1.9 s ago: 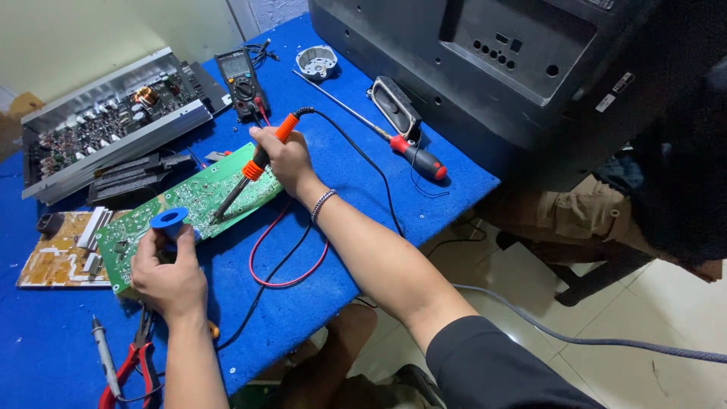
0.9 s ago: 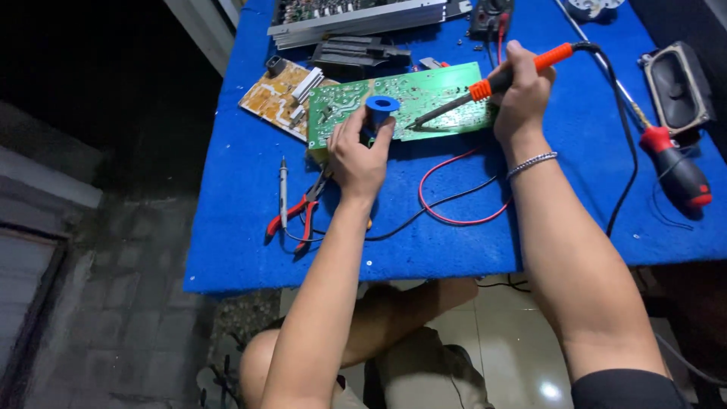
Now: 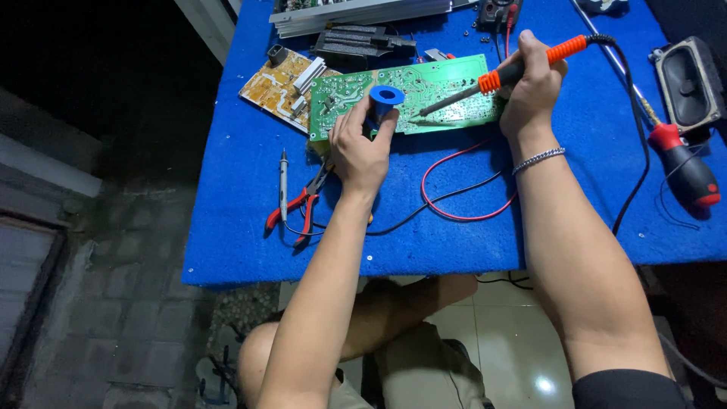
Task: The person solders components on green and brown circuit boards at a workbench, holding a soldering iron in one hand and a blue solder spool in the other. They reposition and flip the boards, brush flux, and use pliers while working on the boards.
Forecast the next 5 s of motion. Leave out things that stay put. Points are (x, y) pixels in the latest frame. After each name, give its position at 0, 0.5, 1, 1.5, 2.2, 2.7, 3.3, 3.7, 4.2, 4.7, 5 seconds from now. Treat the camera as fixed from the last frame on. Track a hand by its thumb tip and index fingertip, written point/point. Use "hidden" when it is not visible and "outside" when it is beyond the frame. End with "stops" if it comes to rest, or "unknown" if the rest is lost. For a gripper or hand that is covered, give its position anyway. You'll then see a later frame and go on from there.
right hand: (529, 34)/(511, 67) (534, 32)/(513, 66) (529, 31)/(509, 65) (528, 29)/(508, 64) (524, 25)/(508, 61) (521, 22)/(505, 59) (514, 25)/(502, 57) stops

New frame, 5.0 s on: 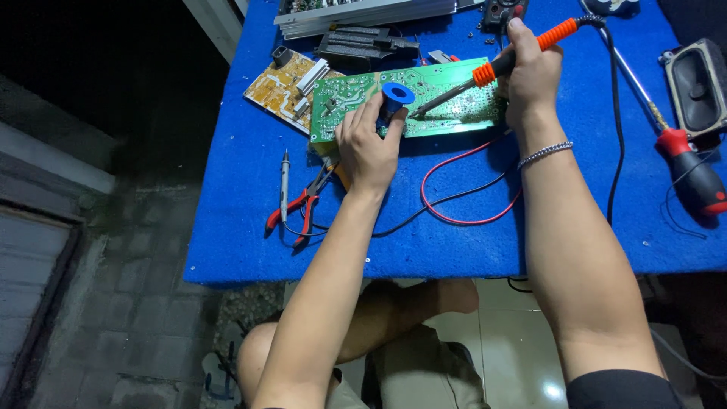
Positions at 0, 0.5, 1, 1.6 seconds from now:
orange and black soldering iron: (494, 69) (491, 70) (506, 59) (456, 40)
blue solder spool: (394, 100) (374, 74) (362, 86) (389, 89)
left hand: (405, 111)/(386, 93) (391, 83)/(375, 66) (378, 95)/(371, 82) (401, 101)/(394, 79)
right hand: (518, 23)/(507, 58) (515, 24)/(505, 59) (544, 13)/(520, 53) (450, 49)/(443, 24)

